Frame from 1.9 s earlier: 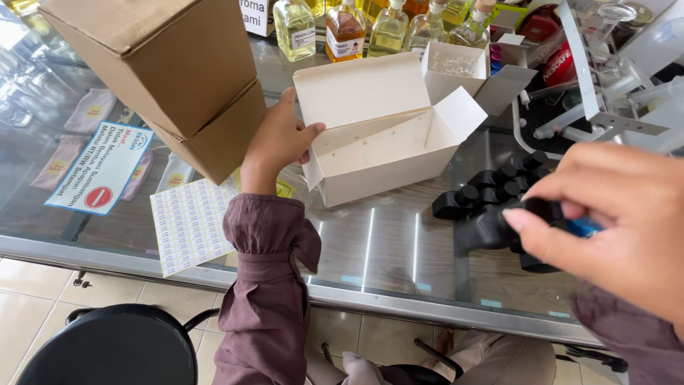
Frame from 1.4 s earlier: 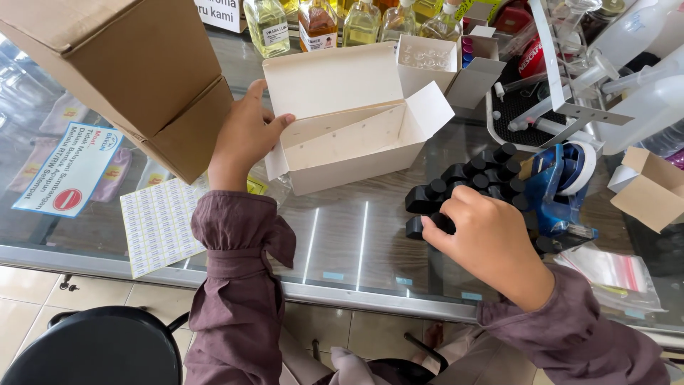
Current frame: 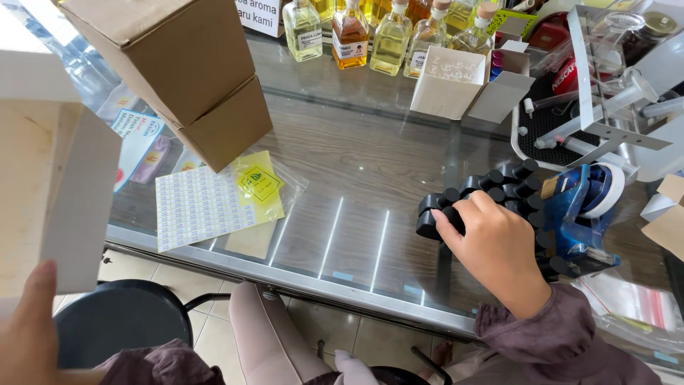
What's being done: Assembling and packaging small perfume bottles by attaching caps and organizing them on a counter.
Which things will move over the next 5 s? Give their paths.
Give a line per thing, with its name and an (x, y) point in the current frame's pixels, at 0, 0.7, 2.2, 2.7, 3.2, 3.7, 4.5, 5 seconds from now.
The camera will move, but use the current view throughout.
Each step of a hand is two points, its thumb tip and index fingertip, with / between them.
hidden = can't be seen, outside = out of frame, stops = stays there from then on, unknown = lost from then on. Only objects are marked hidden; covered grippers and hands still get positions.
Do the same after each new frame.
white cardboard box: (43, 187) (123, 167) stops
black perfume bottle: (432, 224) (438, 225) (397, 286) (395, 276) (401, 290) (422, 291) (406, 293) (398, 266)
black bottle cap: (450, 215) (453, 218) hidden (450, 260) (443, 273) hidden hidden hidden
spray pump with tube: hidden hidden hidden (406, 256) (416, 277) (423, 282) (437, 291) (457, 261)
right hand: (439, 214)/(461, 221) (434, 226)/(466, 227) (406, 271)/(412, 273) (439, 260)/(440, 253) (438, 275)/(448, 262) (445, 265)/(453, 303) (430, 311)/(430, 281) (462, 270)/(460, 255)

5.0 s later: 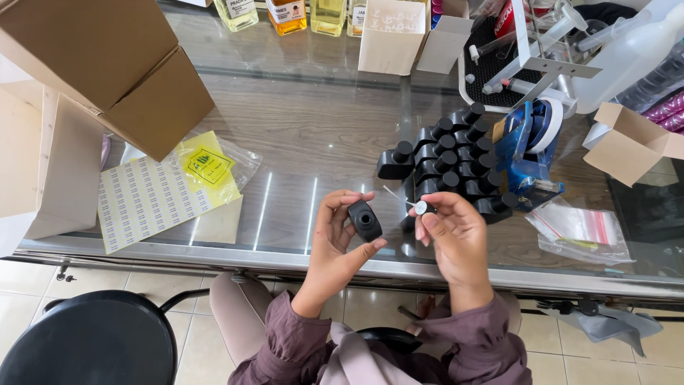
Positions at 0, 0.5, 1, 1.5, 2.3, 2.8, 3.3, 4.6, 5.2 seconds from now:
black perfume bottle: (364, 220) (371, 221) (367, 223) (368, 224) (377, 248) (373, 243) (384, 250) (373, 231) (352, 207)
black bottle cap: hidden (410, 222) (410, 222) (410, 222) (410, 222) (410, 222) hidden (395, 216) (338, 192)
spray pump with tube: (422, 207) (443, 217) (435, 241) (455, 268) (406, 244) (402, 238) hidden hidden hidden
left hand: (387, 241)/(360, 203) (387, 243)/(368, 200) (385, 241)/(367, 210) (382, 245)/(361, 216) (405, 271)/(394, 226) (402, 264)/(387, 226) (400, 274)/(403, 226) (388, 246)/(380, 213) (364, 216)/(355, 188)
right hand: (428, 215)/(425, 201) (455, 209)/(430, 220) (432, 249)/(438, 233) (448, 275)/(457, 261) (413, 252)/(404, 238) (411, 246)/(406, 215) (407, 234)/(423, 247) (404, 222)/(388, 202) (411, 245)/(402, 212)

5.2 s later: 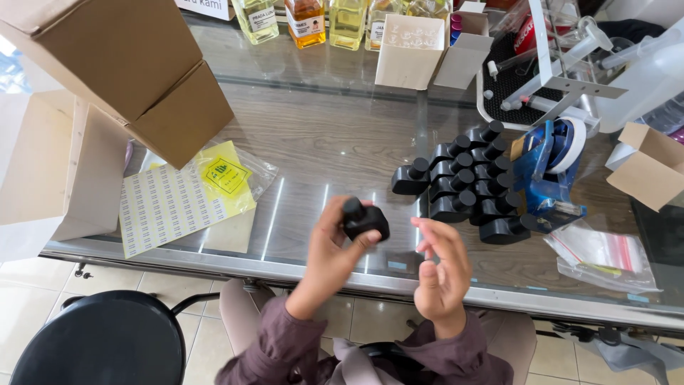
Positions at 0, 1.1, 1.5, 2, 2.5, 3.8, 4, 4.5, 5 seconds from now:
black perfume bottle: (367, 224) (300, 151) (279, 129) stops
black perfume bottle: (408, 181) (408, 181) (400, 179) (399, 264) (382, 261) (380, 274) (380, 273) (377, 271) (399, 266)
black bottle cap: (353, 207) (294, 135) (274, 112) stops
black bottle cap: (419, 167) (419, 167) (415, 174) (426, 252) (494, 260) hidden hidden hidden hidden
spray pump with tube: hidden hidden hidden hidden (405, 245) hidden hidden (404, 254) (425, 250)
left hand: (378, 231)/(369, 203) (359, 148)/(322, 90) (410, 198)/(403, 176) (419, 262)/(404, 268) (394, 250)/(390, 263) (386, 264)/(399, 271) (386, 259)/(394, 276) (383, 255)/(392, 272) (418, 267)/(422, 254)
right hand: (425, 265)/(416, 230) (416, 253)/(406, 243) (425, 258)/(414, 252) (416, 253)/(416, 248) (493, 268)/(487, 247) (388, 241)/(421, 267) (390, 244)/(419, 269) (396, 258)/(398, 254) (431, 249)/(417, 242)

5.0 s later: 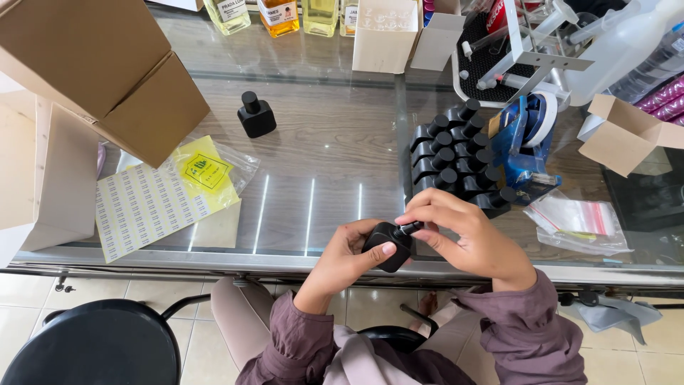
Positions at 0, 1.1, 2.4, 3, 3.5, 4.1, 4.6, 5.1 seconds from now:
black perfume bottle: (386, 246) (384, 235) (386, 247) (384, 245) (385, 246) (379, 239) (376, 233) (383, 244)
black bottle cap: hidden (407, 219) (407, 219) hidden hidden hidden (424, 213) (399, 216)
spray pump with tube: (409, 228) (478, 220) (457, 230) (429, 233) (409, 235) (398, 227) (388, 216) hidden
left hand: (404, 246)/(407, 233) (395, 241)/(393, 219) (399, 251)/(399, 226) (397, 247)/(399, 227) (400, 247)/(403, 228) (389, 243)/(385, 219) (383, 232)/(378, 212) (392, 238)/(387, 221)
right hand: (415, 227)/(401, 221) (489, 222)/(475, 210) (454, 239)/(456, 223) (404, 226)/(425, 235) (403, 241)/(407, 231) (410, 222)/(407, 229) (417, 222)/(418, 198) (387, 267)/(397, 195)

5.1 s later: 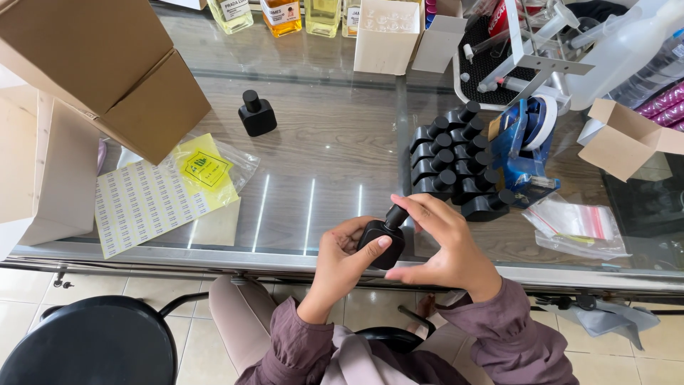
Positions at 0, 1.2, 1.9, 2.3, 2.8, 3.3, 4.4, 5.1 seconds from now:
black perfume bottle: (381, 244) (326, 188) (267, 133) (263, 129) stops
black perfume bottle: (430, 188) (430, 188) (430, 188) (430, 188) (430, 188) (400, 251) (376, 244) (376, 230)
black bottle cap: (397, 216) (299, 167) (260, 115) stops
black bottle cap: (447, 179) (447, 179) (447, 179) (447, 179) (436, 208) (425, 239) (457, 219) (406, 217)
left hand: (390, 238)/(385, 221) (323, 186)/(316, 176) (276, 144)/(251, 123) (271, 142)/(242, 119) (378, 209)/(361, 180) (421, 266)/(421, 233) (394, 246)/(385, 223) (398, 247)/(386, 216)
right hand: (383, 267)/(395, 195) (383, 244)/(419, 204) (382, 243)/(398, 209) (391, 239)/(403, 213) (439, 187)/(448, 169) (412, 240)/(428, 229) (464, 212)/(448, 206) (406, 224)/(413, 212)

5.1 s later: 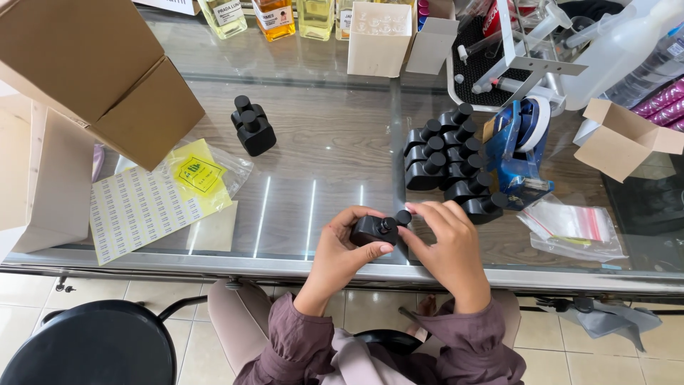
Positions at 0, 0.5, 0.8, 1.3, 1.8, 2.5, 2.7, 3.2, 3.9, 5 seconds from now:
black perfume bottle: (373, 231) (385, 252) (371, 261) (372, 257) (357, 255) (332, 239) (331, 241) (351, 237) (370, 242) (382, 232)
spray pump with tube: (387, 225) (392, 241) (395, 254) (416, 254) (441, 218) (448, 206) (441, 209) (436, 226) (424, 243) (400, 223)
left hand: (394, 248)/(383, 217) (401, 256)/(400, 234) (378, 227)/(384, 256) (376, 225)/(383, 255) (345, 209)/(371, 249) (330, 199)/(347, 235) (323, 200)/(343, 235) (331, 201)/(361, 230) (363, 220)/(377, 227) (395, 238)/(389, 215)
right hand: (403, 225)/(410, 213) (400, 225)/(421, 255) (385, 253)/(397, 252) (414, 258)/(406, 245) (449, 226)/(444, 209) (453, 202)/(436, 216) (453, 207)/(429, 209) (429, 232)/(443, 224) (423, 254)/(425, 240) (405, 222)/(399, 223)

